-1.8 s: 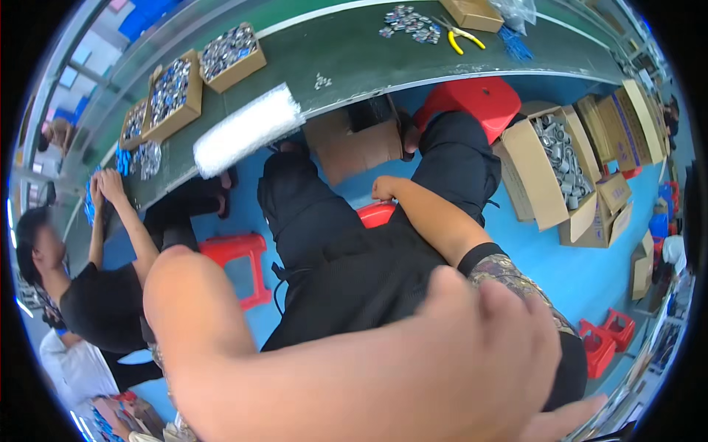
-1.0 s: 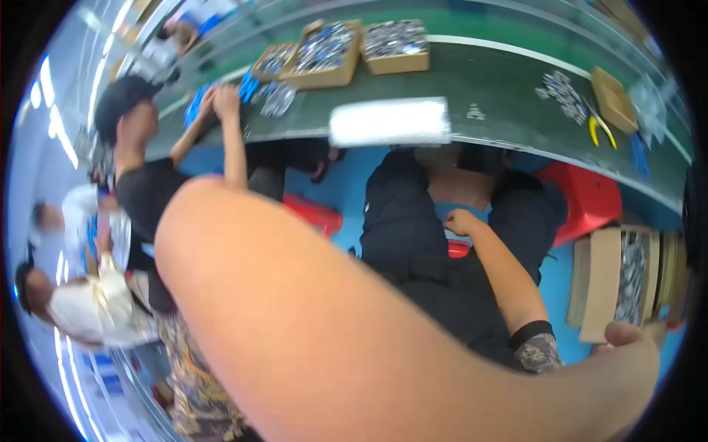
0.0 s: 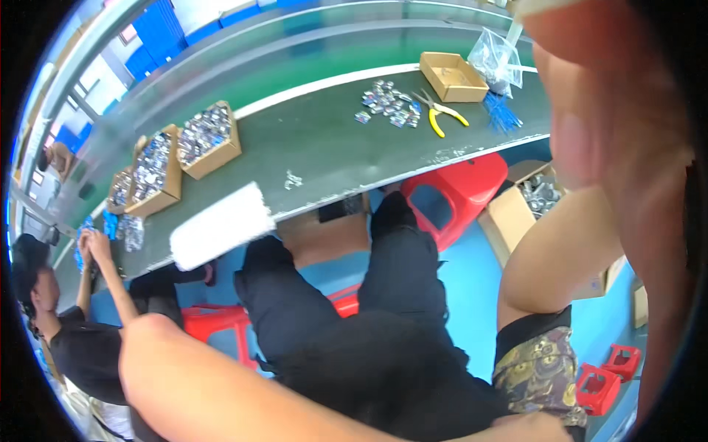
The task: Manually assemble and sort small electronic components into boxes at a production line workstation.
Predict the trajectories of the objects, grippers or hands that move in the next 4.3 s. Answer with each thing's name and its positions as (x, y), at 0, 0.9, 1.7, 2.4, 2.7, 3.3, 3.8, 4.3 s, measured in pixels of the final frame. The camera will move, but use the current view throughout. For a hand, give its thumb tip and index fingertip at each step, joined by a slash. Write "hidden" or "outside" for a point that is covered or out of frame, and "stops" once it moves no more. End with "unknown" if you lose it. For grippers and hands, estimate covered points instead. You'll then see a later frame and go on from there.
small blue circuit board with metal ports: hidden hidden hidden hidden hidden hidden (360, 109) (306, 119)
left hand: (509, 283)/(518, 206) (218, 441)/(218, 416) (196, 348)/(190, 329) unknown
right hand: (458, 238)/outside (408, 203)/(394, 80) (385, 279)/(370, 115) unknown

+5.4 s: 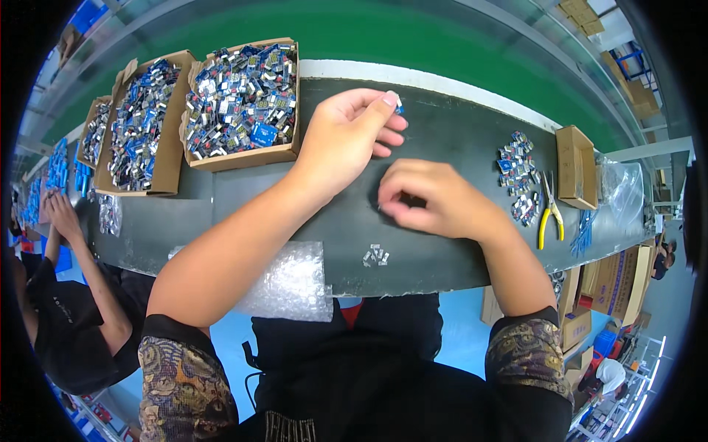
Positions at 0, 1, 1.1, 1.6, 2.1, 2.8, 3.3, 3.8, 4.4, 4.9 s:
small blue circuit board with metal ports: (396, 106) (394, 113) (394, 113) (404, 122) (408, 126) (407, 126) (404, 134) (396, 140) (397, 109) (424, 110)
tiny metal clip: (379, 207) (411, 136) (412, 136) (423, 124) (420, 125) hidden hidden hidden hidden hidden
left hand: (393, 95)/(397, 106) (386, 97)/(395, 116) (388, 99)/(396, 117) (406, 132)/(411, 119) (406, 135)/(415, 124) (409, 132)/(403, 127) (404, 135)/(402, 137) (399, 138)/(396, 138) (394, 115)/(391, 107) (420, 124)/(413, 116)
right hand: (395, 210)/(393, 203) (420, 145)/(424, 135) (421, 143)/(424, 133) (436, 127)/(426, 119) (434, 131)/(424, 123) (416, 150)/(420, 120) (408, 157)/(416, 130) (400, 161)/(407, 134) (409, 130)/(407, 116) (433, 125)/(427, 120)

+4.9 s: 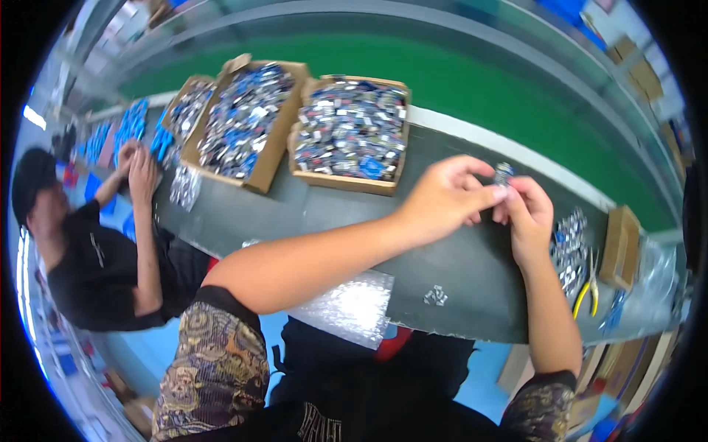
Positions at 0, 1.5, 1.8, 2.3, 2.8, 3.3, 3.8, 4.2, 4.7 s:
large cardboard box of circuit boards with torn flap: (243, 122) (243, 122) (243, 122) (243, 122) (243, 119) (245, 109) (238, 128) (251, 119) (224, 94)
medium square cardboard box of circuit boards: (352, 133) (352, 133) (352, 133) (352, 133) (347, 128) (356, 125) (244, 118) stops
left hand: (498, 189)/(492, 179) (506, 231)/(505, 231) (480, 25)/(497, 77) (262, 198)/(241, 178) (228, 154)/(246, 160) (212, 147)/(235, 147) (199, 167)/(236, 166) (205, 156)/(233, 161) (173, 130)/(229, 149)
right hand: (506, 190)/(502, 185) (350, 311)/(354, 301) (335, 300)/(341, 286) (367, 198)/(416, 127) (364, 187)/(392, 120) (369, 181)/(398, 116) (314, 38)/(325, 35) (307, 80)/(302, 76) (302, 33)/(287, 30)

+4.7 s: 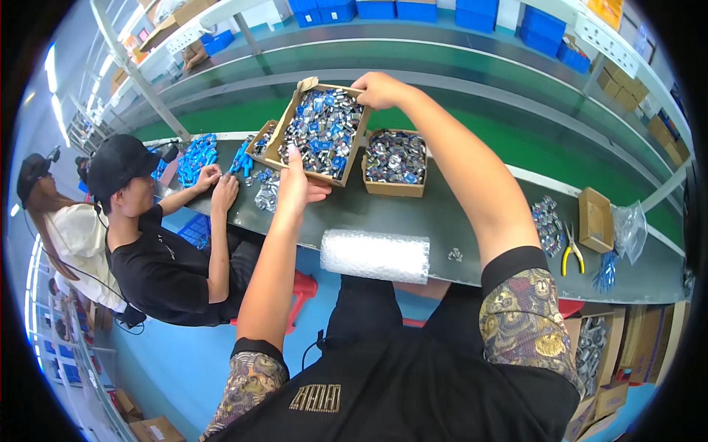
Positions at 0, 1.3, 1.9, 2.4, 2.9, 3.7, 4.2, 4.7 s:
large cardboard box of circuit boards with torn flap: (321, 131) (419, 164) (384, 160) (389, 151) stops
pile of small blue circuit boards: (547, 224) (547, 224) (547, 224) (547, 224) (546, 216) (478, 200) stops
small blue circuit board with metal ports: hidden hidden hidden hidden hidden (540, 214) (522, 210) (508, 208)
left hand: (291, 147)/(317, 168) (402, 165)/(424, 183) (363, 164)/(383, 182) (360, 162)/(372, 179) (456, 182)/(455, 192) (467, 160)/(466, 157) (469, 197)/(454, 187) (472, 186)/(466, 177)
right hand: (361, 99)/(349, 96) (450, 139)/(436, 129) (412, 133)/(399, 126) (481, 187)/(481, 179) (534, 226)/(561, 207) (474, 193)/(474, 183) (525, 196)/(525, 199) (511, 212)/(511, 204)

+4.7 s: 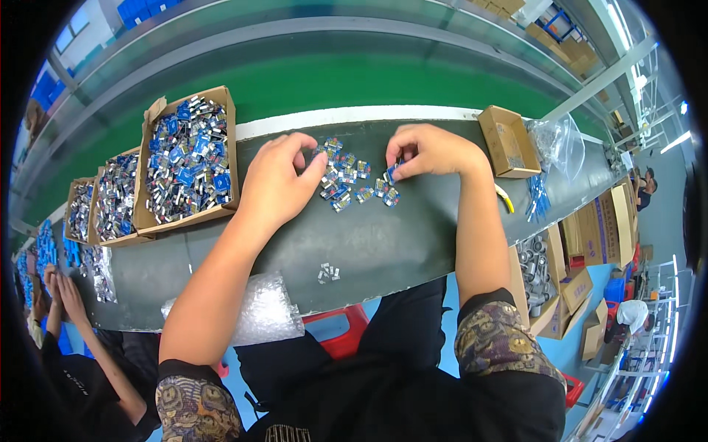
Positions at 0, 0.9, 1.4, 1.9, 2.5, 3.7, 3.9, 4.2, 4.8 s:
small blue circuit board with metal ports: (321, 154) (306, 120) (301, 117) (306, 122) (325, 139) (323, 143) (331, 139) (333, 144) (327, 150)
tiny metal clip: hidden (323, 254) (317, 257) (349, 130) (340, 130) hidden hidden hidden hidden
left hand: (324, 162)/(313, 149) (305, 122)/(306, 123) (310, 120)/(308, 120) (314, 129)/(312, 119) (330, 147)/(331, 132) (329, 145)/(330, 139) (330, 143)/(332, 138) (331, 149)/(337, 147) (323, 153)/(329, 154)
right hand: (397, 175)/(393, 163) (339, 250)/(336, 245) (332, 255)/(328, 251) (349, 136)/(345, 133) (347, 131)/(341, 130) (332, 163)/(331, 132) (336, 161)/(337, 129) (343, 166)/(345, 141) (329, 173)/(337, 160)

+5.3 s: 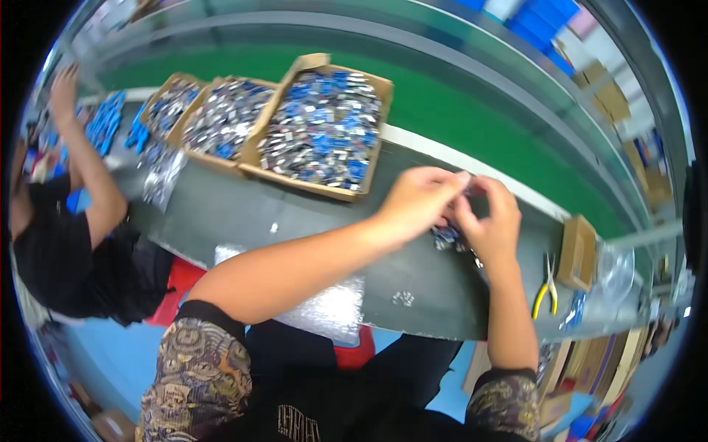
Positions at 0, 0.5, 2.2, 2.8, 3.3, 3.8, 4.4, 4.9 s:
small blue circuit board with metal ports: (467, 180) (449, 171) hidden hidden hidden hidden hidden hidden
small blue circuit board with metal ports: hidden hidden (450, 160) (453, 161) (452, 160) (455, 172) (463, 185) (458, 179)
tiny metal clip: hidden hidden (401, 293) (401, 283) (402, 274) (483, 180) (472, 183) (464, 177)
left hand: (456, 175)/(456, 184) (450, 169)/(457, 188) (445, 153)/(445, 156) (450, 158)/(448, 160) (451, 155)/(449, 158) (453, 167)/(453, 169) (464, 191)/(466, 184) (461, 185)/(461, 179)
right hand: (459, 197)/(472, 180) (453, 173)/(452, 152) (414, 294)/(409, 286) (414, 291)/(412, 282) (416, 279)/(414, 273) (478, 190)/(477, 184) (481, 188)/(474, 184) (465, 192)/(470, 176)

